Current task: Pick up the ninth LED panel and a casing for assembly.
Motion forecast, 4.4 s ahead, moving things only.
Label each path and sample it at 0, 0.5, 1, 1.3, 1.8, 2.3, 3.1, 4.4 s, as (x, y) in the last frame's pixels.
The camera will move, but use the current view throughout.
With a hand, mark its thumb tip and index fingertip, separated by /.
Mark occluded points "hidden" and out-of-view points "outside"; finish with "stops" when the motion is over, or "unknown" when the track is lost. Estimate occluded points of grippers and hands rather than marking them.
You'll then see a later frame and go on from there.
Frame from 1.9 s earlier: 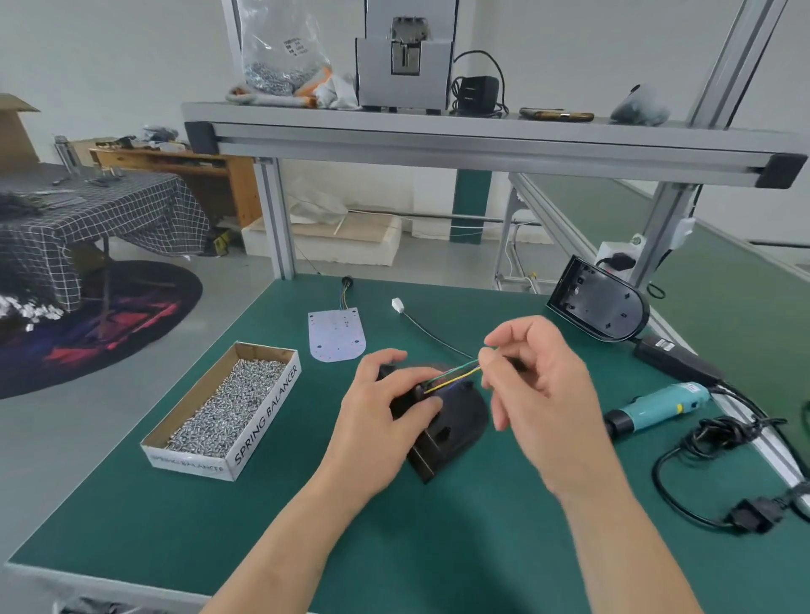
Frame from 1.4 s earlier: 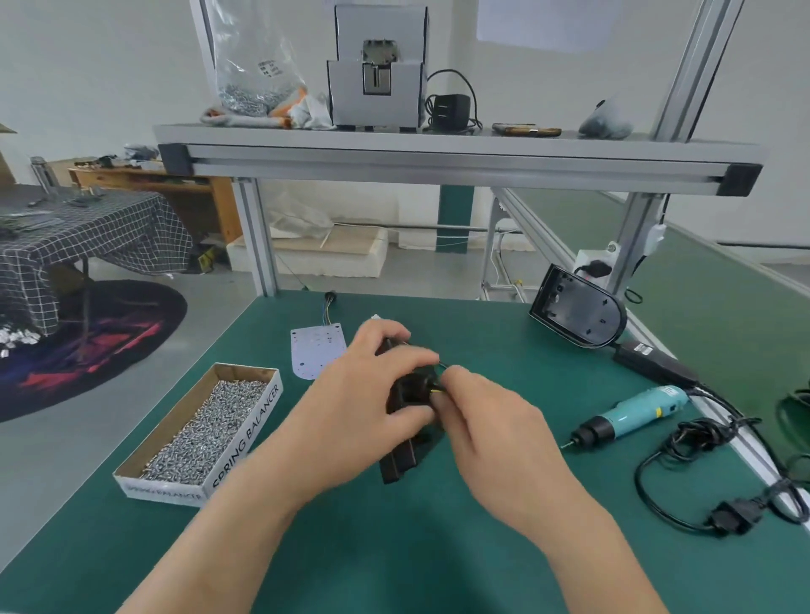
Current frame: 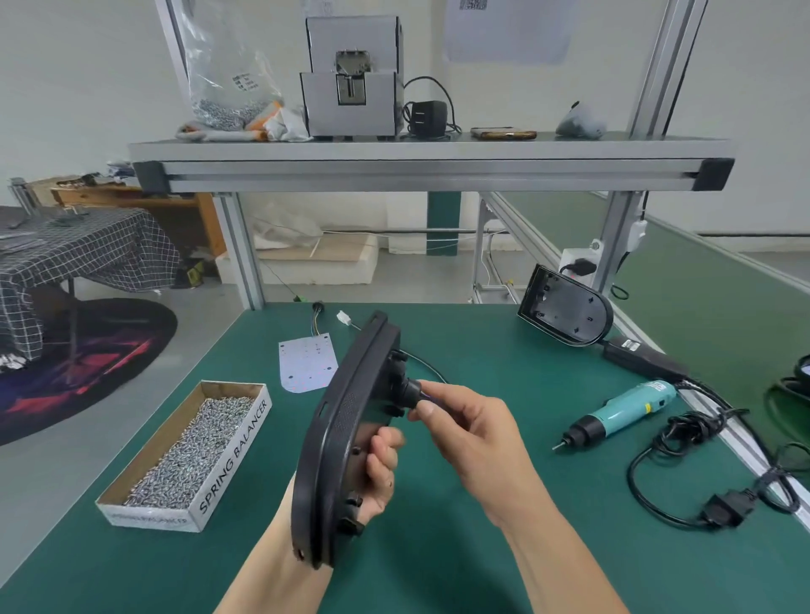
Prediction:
black casing with LED panel and cable: (348, 437) (357, 443) (389, 461) (417, 482) (443, 464) stops
right hand: (421, 403)/(401, 398) (417, 411)/(413, 414) (421, 423)/(406, 407) (484, 379)/(433, 415) (449, 404)/(437, 407) (447, 421)/(448, 406) (460, 433)/(481, 447) (462, 433)/(482, 448)

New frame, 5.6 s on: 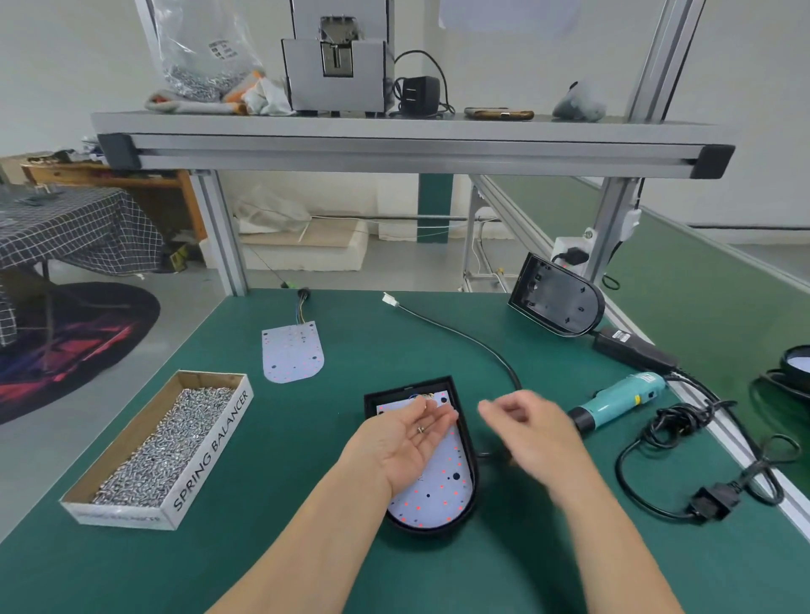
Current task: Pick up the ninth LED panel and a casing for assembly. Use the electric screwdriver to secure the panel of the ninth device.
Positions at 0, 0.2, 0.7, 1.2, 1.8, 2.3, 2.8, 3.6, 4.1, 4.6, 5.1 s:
teal electric screwdriver: (614, 403) (609, 404) (625, 391) (624, 374) (572, 334) (554, 330) (552, 328) (556, 330) (557, 336) (571, 343) (580, 339)
small silver screws: (421, 429) (420, 431) hidden hidden (452, 410) (448, 410) (447, 410) (447, 410) (447, 413) (449, 413) hidden
left hand: (431, 403)/(441, 410) (441, 408)/(443, 411) (442, 421)/(449, 411) (446, 416)/(452, 414) (446, 414)/(453, 414) (444, 415)/(451, 412) (443, 415)/(448, 412) (441, 418)/(447, 413) (442, 421)/(444, 413) (446, 417)/(443, 396) (448, 417)/(435, 403)
right hand: (479, 403)/(491, 413) (582, 386)/(618, 395) (602, 386)/(613, 393) (635, 346)/(600, 331) (536, 304)/(550, 317) (520, 303)/(529, 318) (517, 303)/(528, 317) (520, 305)/(530, 317) (533, 307)/(531, 324) (550, 317)/(553, 332) (562, 312)/(561, 326)

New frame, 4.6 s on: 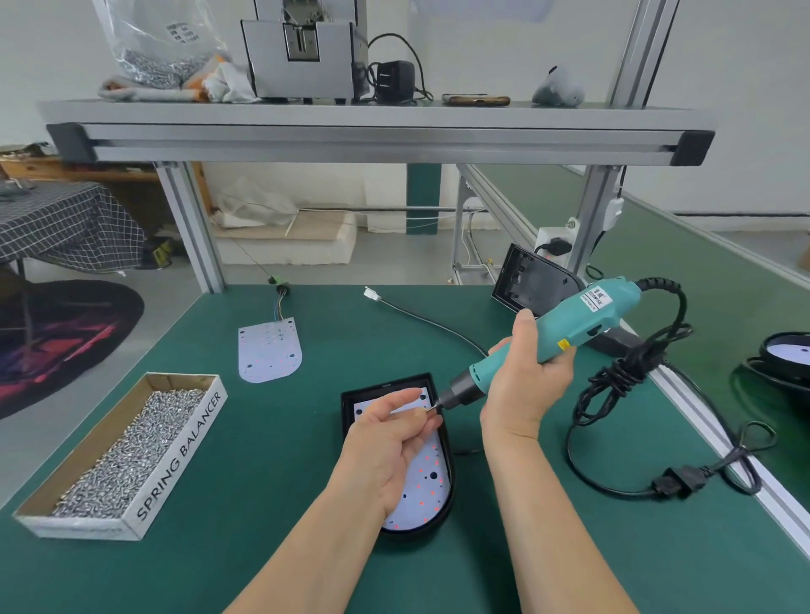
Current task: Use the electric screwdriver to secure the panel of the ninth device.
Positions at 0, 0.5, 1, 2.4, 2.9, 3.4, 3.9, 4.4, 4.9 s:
teal electric screwdriver: (544, 339) (554, 334) (501, 308) (475, 310) (555, 363) (528, 391) stops
left hand: (422, 415)/(421, 393) (424, 415)/(412, 401) (420, 426)/(399, 421) (419, 424)/(406, 423) (429, 422)/(413, 423) (328, 385)/(329, 389) (312, 411)/(319, 413) (320, 422)/(329, 411) (323, 418)/(307, 421)
right hand: (525, 311)/(529, 327) (537, 306)/(538, 320) (471, 291)/(479, 307) (445, 305)/(464, 322) (553, 328)/(543, 346) (524, 354)/(520, 372) stops

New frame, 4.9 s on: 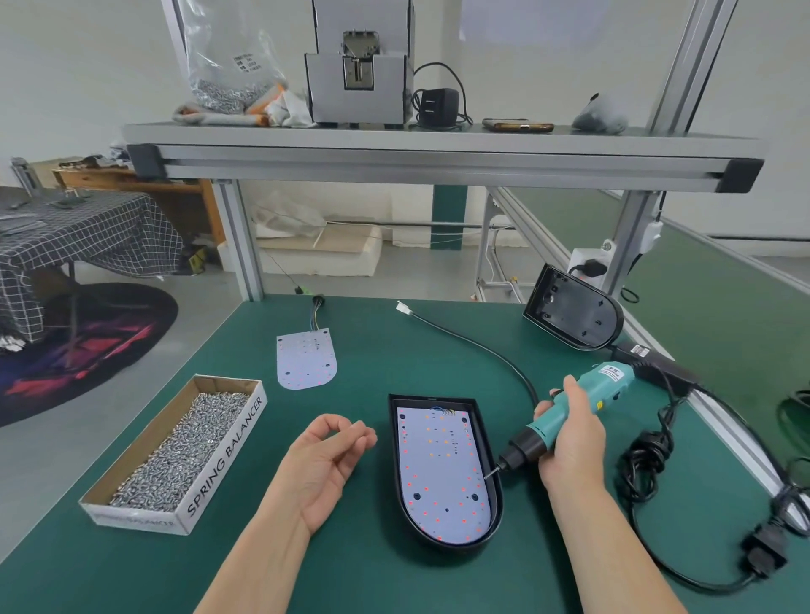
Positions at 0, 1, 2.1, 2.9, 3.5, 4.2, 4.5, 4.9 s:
teal electric screwdriver: (568, 413) (584, 374) (594, 370) (593, 374) (538, 388) (515, 392) (511, 387) (548, 376)
left hand: (362, 427)/(347, 430) (414, 438)/(415, 433) (444, 456)/(449, 445) (384, 431)/(355, 463) (438, 462)/(415, 461) stops
right hand: (562, 375)/(560, 391) (582, 336)/(579, 351) (579, 334)/(578, 349) (575, 341)/(578, 358) (500, 366)/(507, 384) (475, 381)/(484, 395) (473, 380)/(485, 407) (506, 357)/(506, 377)

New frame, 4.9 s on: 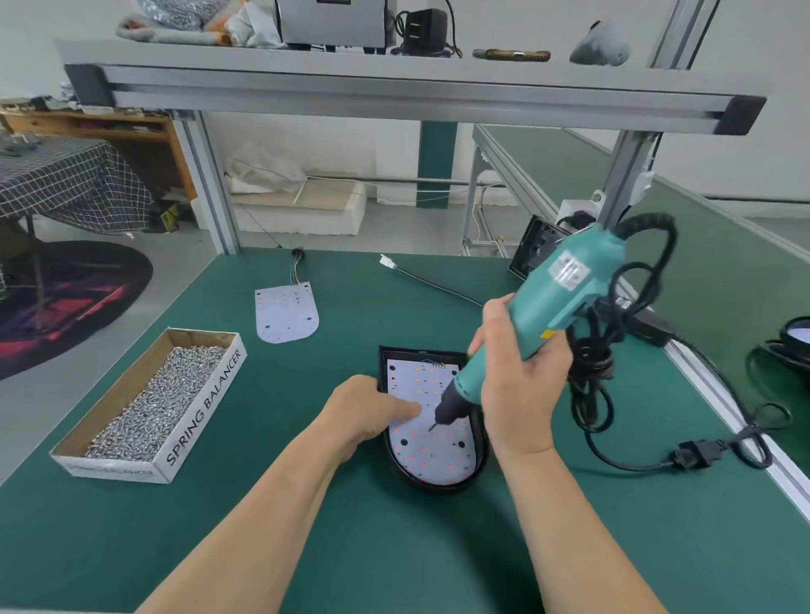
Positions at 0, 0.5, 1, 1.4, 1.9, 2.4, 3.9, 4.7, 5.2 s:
teal electric screwdriver: (534, 319) (541, 361) (536, 366) (538, 366) (537, 365) (556, 344) (560, 350) (570, 336) (520, 287)
left hand: (421, 411)/(400, 408) (418, 411)/(405, 411) (341, 415)/(353, 398) (351, 388)/(350, 396) (353, 386)/(352, 378) (406, 382)/(411, 375) (416, 391)/(434, 389) (401, 394)/(350, 376) (427, 407)/(416, 411)
right hand: (492, 301)/(491, 322) (543, 324)/(531, 344) (538, 330)/(526, 348) (539, 330)/(527, 349) (539, 329)/(527, 348) (560, 307)/(544, 323) (572, 312)/(551, 327) (571, 298)/(556, 316) (494, 261)/(496, 282)

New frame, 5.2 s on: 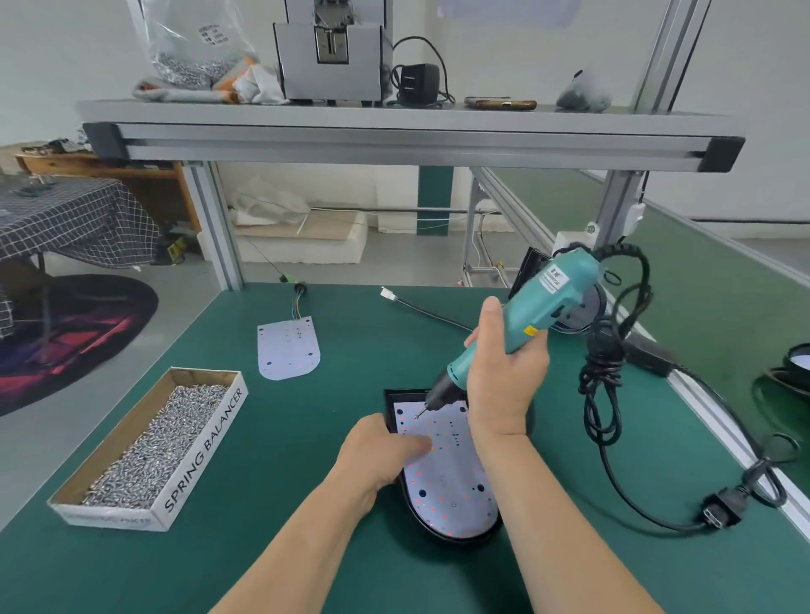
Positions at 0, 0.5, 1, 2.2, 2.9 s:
black casing with LED panel and cable: (444, 465) (442, 465) (441, 466) (442, 463) (438, 438)
teal electric screwdriver: (516, 325) (461, 314) (428, 309) (578, 334) (611, 392)
left hand: (428, 445)/(417, 449) (428, 445)/(423, 444) (429, 442)/(422, 442) (423, 444)/(422, 442) (421, 427)/(416, 433)
right hand: (489, 300)/(493, 320) (431, 298)/(443, 317) (396, 294)/(412, 311) (561, 307)/(563, 324) (592, 391)/(640, 374)

